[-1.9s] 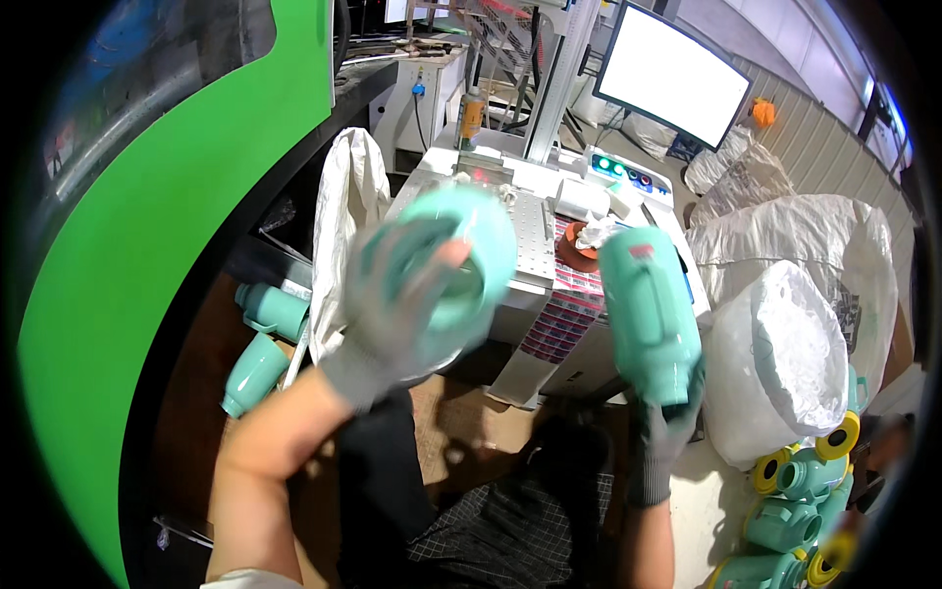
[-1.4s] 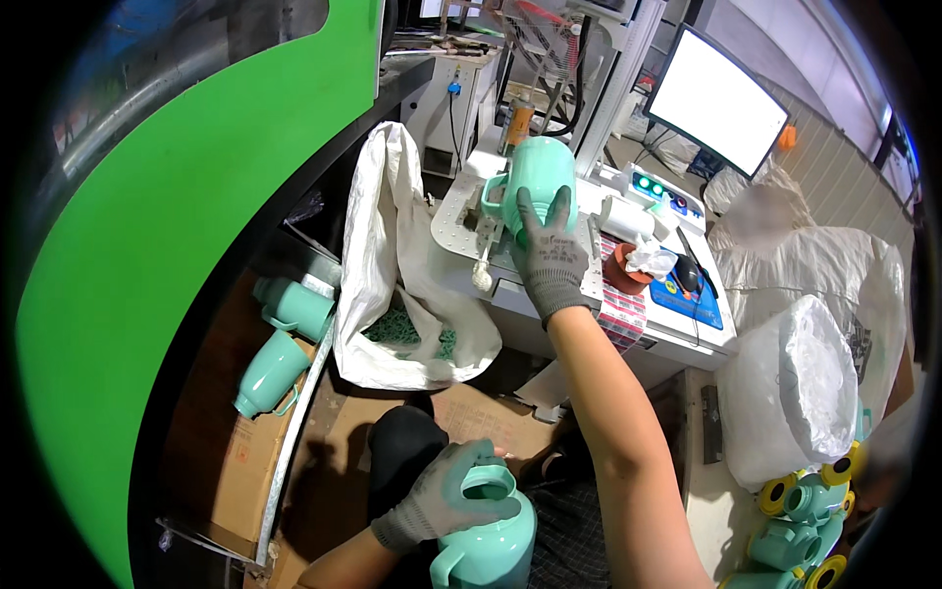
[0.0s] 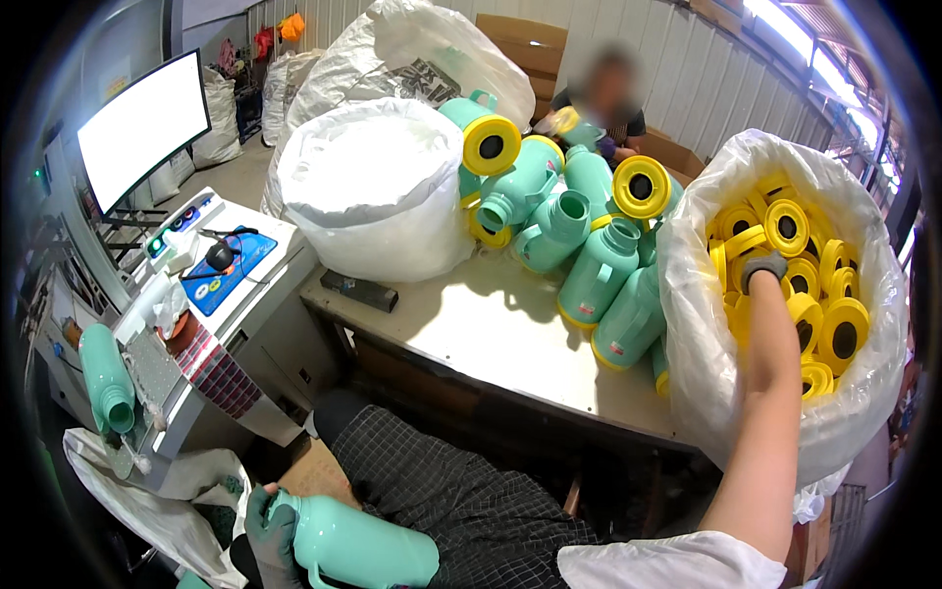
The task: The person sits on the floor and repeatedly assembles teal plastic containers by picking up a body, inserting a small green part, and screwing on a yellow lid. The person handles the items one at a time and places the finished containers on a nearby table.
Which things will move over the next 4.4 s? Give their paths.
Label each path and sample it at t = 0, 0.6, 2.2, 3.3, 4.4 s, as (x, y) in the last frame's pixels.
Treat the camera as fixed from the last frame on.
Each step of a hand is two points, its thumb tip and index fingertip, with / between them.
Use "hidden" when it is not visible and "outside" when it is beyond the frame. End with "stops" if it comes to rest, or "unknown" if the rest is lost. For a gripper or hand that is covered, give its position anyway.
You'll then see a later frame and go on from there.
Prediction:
teal plastic jug body: (358, 545) (301, 525) (337, 511) (558, 159) (511, 166)
yellow round lid: hidden hidden (360, 422) (573, 185) (530, 169)
left hand: (287, 511)/(271, 486) (222, 551)/(224, 529) (284, 579)/(264, 560) (336, 528)/(309, 505) (342, 513)/(331, 503)
right hand: (747, 265)/(754, 255) (703, 147)/(721, 116) (387, 429)/(371, 438) (588, 167)/(590, 169) (539, 225)/(550, 191)

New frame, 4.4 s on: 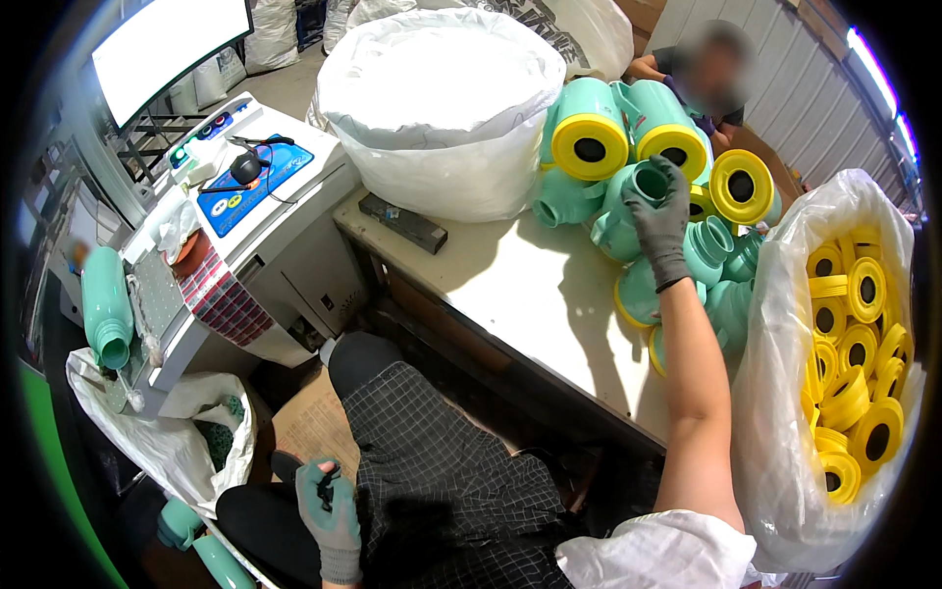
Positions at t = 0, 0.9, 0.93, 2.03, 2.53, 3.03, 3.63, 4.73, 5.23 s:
teal jug with yellow base: (630, 214) (657, 184) (657, 185) (669, 185) (666, 183) (653, 200) stops
bunch of translucent white rings: hidden (577, 215) (577, 215) (577, 215) (577, 215) (577, 215) (546, 197) (560, 225) (497, 273)
left hand: (340, 481)/(330, 468) (372, 466)/(365, 453) (373, 466)/(367, 453) (377, 479)/(365, 463) (403, 482)/(392, 468) (397, 473)/(386, 462) (390, 461)/(386, 465) (386, 460)/(381, 472) (384, 457)/(379, 470)
right hand: (632, 194)/(654, 160) (654, 165)/(672, 134) (653, 164)/(671, 134) (659, 151)/(691, 141) (644, 156)/(687, 133) (572, 249)/(579, 246) (556, 214)/(584, 190) (577, 240)/(579, 229) (486, 275)/(498, 245)

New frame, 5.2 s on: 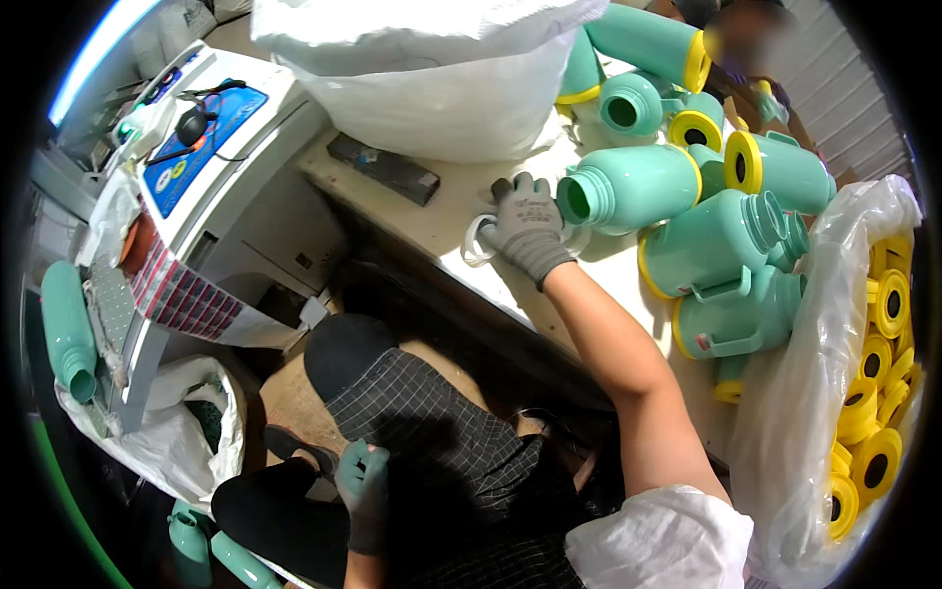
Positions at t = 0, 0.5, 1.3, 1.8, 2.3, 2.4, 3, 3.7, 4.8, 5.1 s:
teal plastic jug body: hidden hidden hidden hidden (181, 566) (181, 566) (202, 586) (286, 475) outside outside
teal jug with yellow base: (633, 188) (633, 188) (668, 180) (620, 132) stops
bunch of translucent white rings: (508, 236) (534, 222) stops
left hand: (378, 450)/(375, 465) (384, 458)/(380, 453) (384, 453)/(387, 449) (409, 463)/(397, 455) (226, 527)/(205, 529) (213, 521)/(186, 519) (213, 576)/(194, 586) (305, 480)/(309, 490) outside outside/(385, 533)
right hand: (490, 228)/(503, 191) (512, 175)/(526, 145) (615, 188)/(637, 126) (634, 42)/(669, 16) (423, 324)/(421, 283) (400, 362)/(380, 334) (339, 418)/(316, 409) (388, 468)/(378, 452) (368, 563)/(346, 532) (440, 584)/(426, 573)

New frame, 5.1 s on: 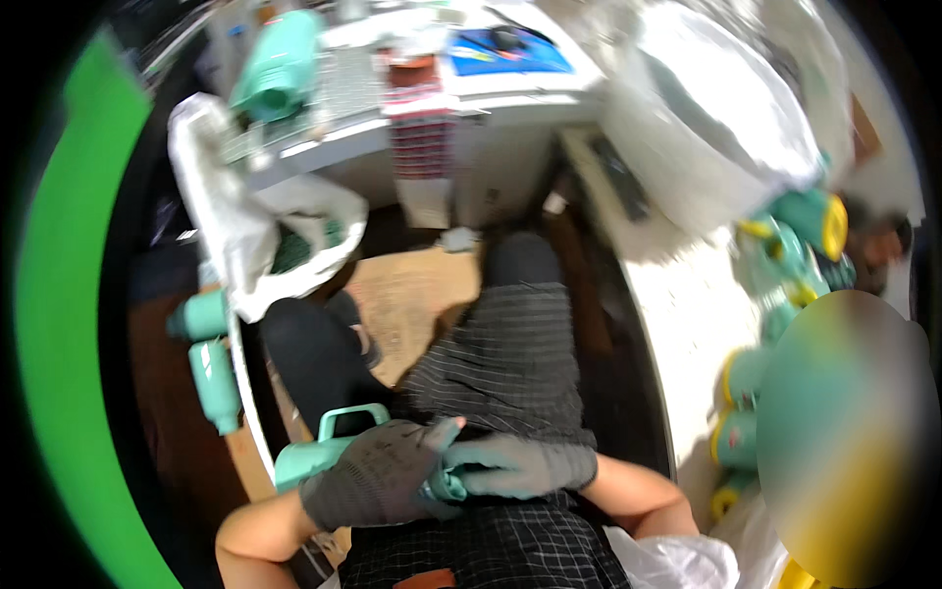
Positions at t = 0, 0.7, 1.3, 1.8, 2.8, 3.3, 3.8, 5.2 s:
teal plastic jug body: (346, 459) (308, 502) (427, 370) (468, 379) (405, 384) (414, 355) (434, 362) (556, 282)
translucent white ring: hidden hidden hidden (709, 342) (416, 362) (423, 334) hidden hidden
left hand: (458, 509)/(458, 418) (405, 513)/(397, 449) (405, 423)/(394, 356) (462, 411)/(477, 349) (425, 407)/(417, 380) (422, 375)/(417, 336) (416, 362)/(417, 345) (395, 112)/(385, 106)
right hand: (466, 492)/(453, 478) (381, 321)/(366, 264) (627, 341)/(632, 335) (714, 331)/(720, 337) (434, 434)/(431, 380) (432, 406)/(439, 375) (430, 403)/(447, 375) (581, 378)/(632, 324)

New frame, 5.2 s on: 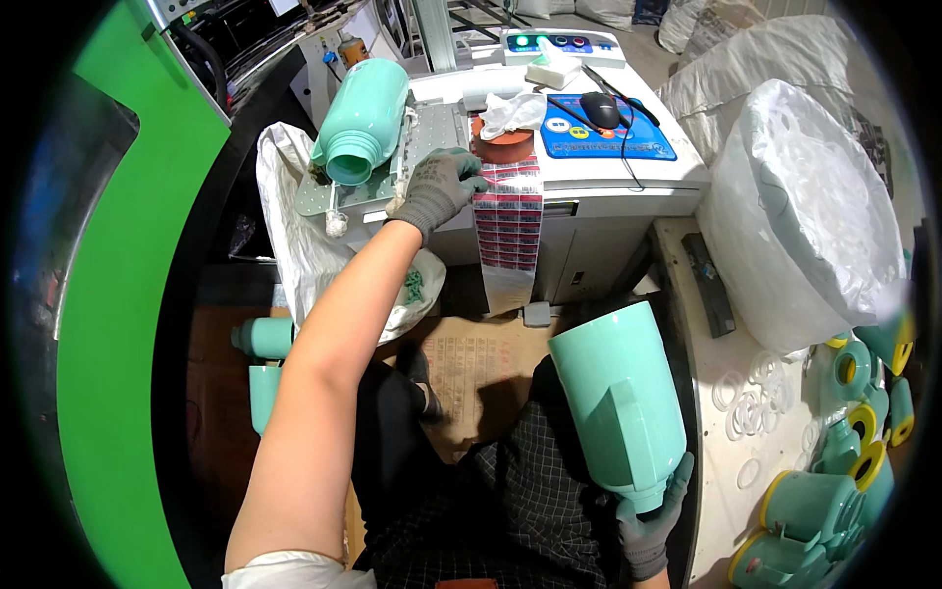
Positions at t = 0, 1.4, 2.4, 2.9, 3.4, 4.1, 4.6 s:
teal plastic jug body: (362, 118) (362, 118) (320, 477) (369, 485) (407, 494) (471, 494) (459, 509)
teal plastic jug body: (620, 401) (597, 418) (416, 132) (368, 114) (333, 130) (362, 122) (362, 122)
small red label sticker: (484, 183) (554, 381) hidden hidden hidden hidden hidden
left hand: (482, 185)/(473, 176) (542, 384)/(526, 382) (418, 501)/(386, 435) (436, 485)/(421, 422) (422, 489)/(404, 435) (406, 421)/(406, 367) (397, 451)/(400, 400)
right hand: (619, 501)/(686, 450) (584, 508)/(651, 479) (455, 213)/(431, 145) (367, 180)/(337, 145) (342, 219)/(327, 188) unknown

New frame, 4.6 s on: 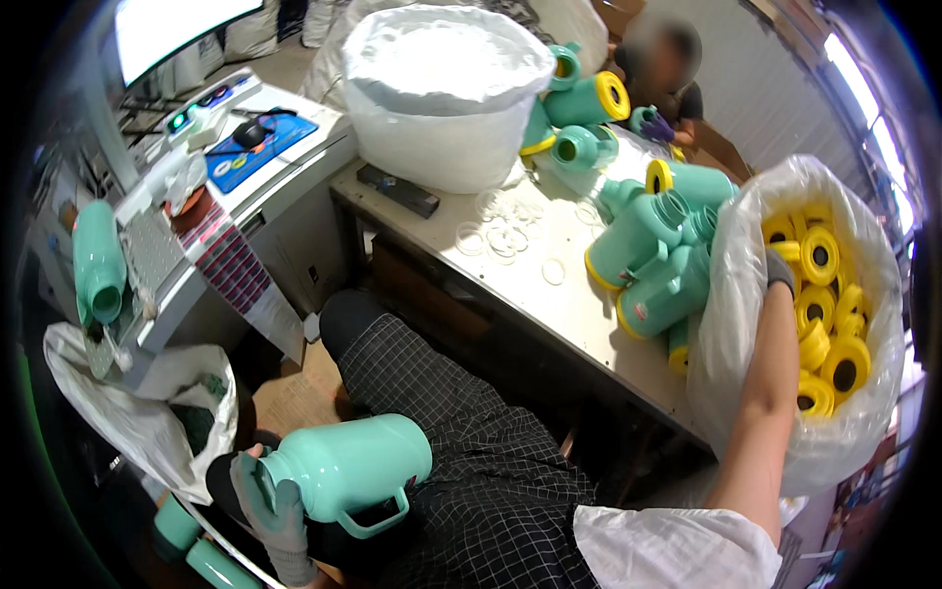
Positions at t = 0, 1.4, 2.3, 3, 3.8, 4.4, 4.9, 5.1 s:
teal plastic jug body: (346, 468) (323, 437) (391, 308) (606, 158) (577, 175) stops
teal plastic jug body: (221, 567) (221, 567) (221, 567) (221, 567) (199, 546) (175, 518) (362, 510) (353, 528)
yellow round lid: hidden (404, 309) (450, 254) (501, 233) (554, 212) stops
left hand: (284, 486)/(251, 452) (257, 509)/(255, 489) (274, 476)/(228, 446) (272, 473)/(242, 457) (224, 554)/(220, 562) outside/(177, 586) (391, 521)/(324, 463) (402, 529)/(349, 482)
right hand: (751, 248)/(754, 251) (408, 319)/(406, 297) (495, 250)/(457, 244) (565, 163)/(554, 160) (370, 291)/(380, 235) (268, 449)/(246, 361) (367, 491)/(350, 466) (397, 514)/(377, 501)

